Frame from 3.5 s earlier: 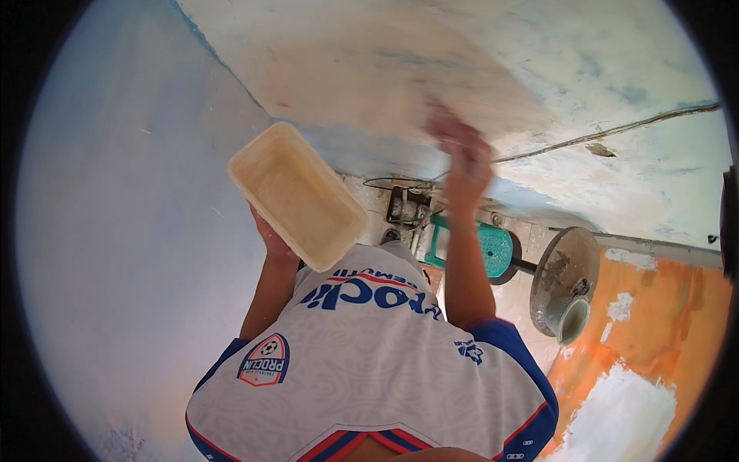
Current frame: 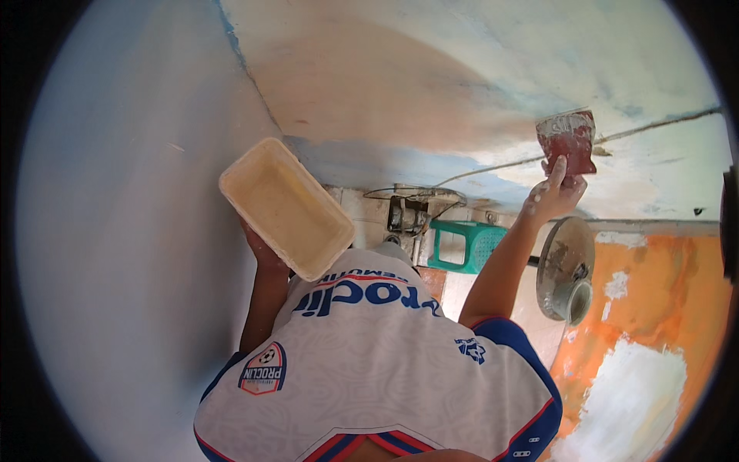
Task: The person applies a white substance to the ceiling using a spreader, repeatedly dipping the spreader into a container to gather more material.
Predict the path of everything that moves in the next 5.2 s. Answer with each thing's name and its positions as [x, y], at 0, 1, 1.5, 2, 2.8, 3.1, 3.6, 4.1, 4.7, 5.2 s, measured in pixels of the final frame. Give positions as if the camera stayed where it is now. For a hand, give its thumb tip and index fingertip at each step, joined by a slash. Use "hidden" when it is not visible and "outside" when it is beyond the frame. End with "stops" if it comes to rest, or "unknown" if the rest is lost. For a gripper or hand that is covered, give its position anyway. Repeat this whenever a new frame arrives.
cream rectangular plastic tub: [286, 208] [293, 205] [286, 194] [285, 197] [282, 191] [278, 211] [283, 217] hidden hidden hidden
red plastic putty spreader: [567, 141] [430, 96] [381, 99] [476, 112] [389, 103] [553, 142] [503, 117] [474, 106] [496, 101] [512, 112]
left hand: [242, 206]/[263, 179] [244, 204]/[265, 178] [250, 204]/[274, 180] [253, 204]/[276, 181] [260, 209]/[281, 183] [264, 224]/[282, 197] [276, 225]/[294, 200] unknown
right hand: [551, 151]/[552, 156] [442, 114]/[445, 113] [407, 115]/[414, 115] [483, 138]/[486, 137] [408, 122]/[411, 120] [549, 158]/[549, 160] [509, 127]/[507, 126] [487, 120]/[488, 126] [498, 123]/[501, 128] [510, 130]/[517, 142]

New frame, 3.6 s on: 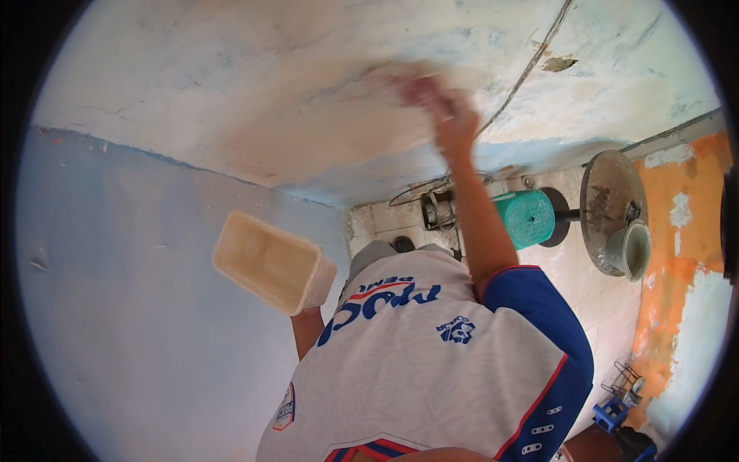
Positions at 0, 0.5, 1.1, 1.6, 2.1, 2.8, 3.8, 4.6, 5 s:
red plastic putty spreader: [416, 90] [368, 101] [400, 78] [421, 79] [456, 72] [355, 126] [332, 155] [351, 150] [502, 114]
right hand: [427, 97]/[429, 96] [389, 106]/[399, 110] [416, 98]/[425, 102] [430, 99]/[445, 107] [458, 95]/[463, 91] [376, 129]/[377, 120] [352, 153]/[358, 148] [366, 156]/[370, 152] [497, 134]/[498, 137]

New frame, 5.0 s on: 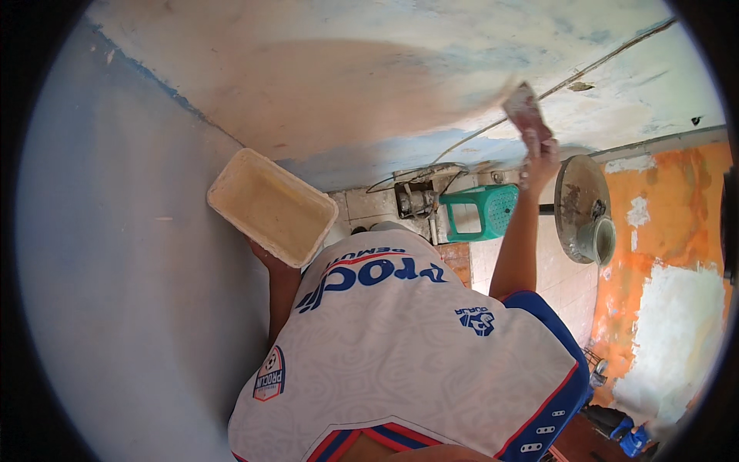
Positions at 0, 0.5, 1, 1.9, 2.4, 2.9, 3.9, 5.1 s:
cream rectangular plastic tub: hidden hidden hidden hidden hidden hidden [311, 209] [387, 235]
red plastic putty spreader: [527, 113] [453, 101] [354, 138] [515, 69] [349, 85] [330, 129] [541, 70] [562, 72]
right hand: [521, 129]/[519, 131] [465, 113]/[466, 112] [379, 142]/[383, 139] [522, 81]/[523, 80] [373, 92]/[381, 91] [356, 137]/[364, 133] [543, 85]/[544, 86] [562, 85]/[566, 90]

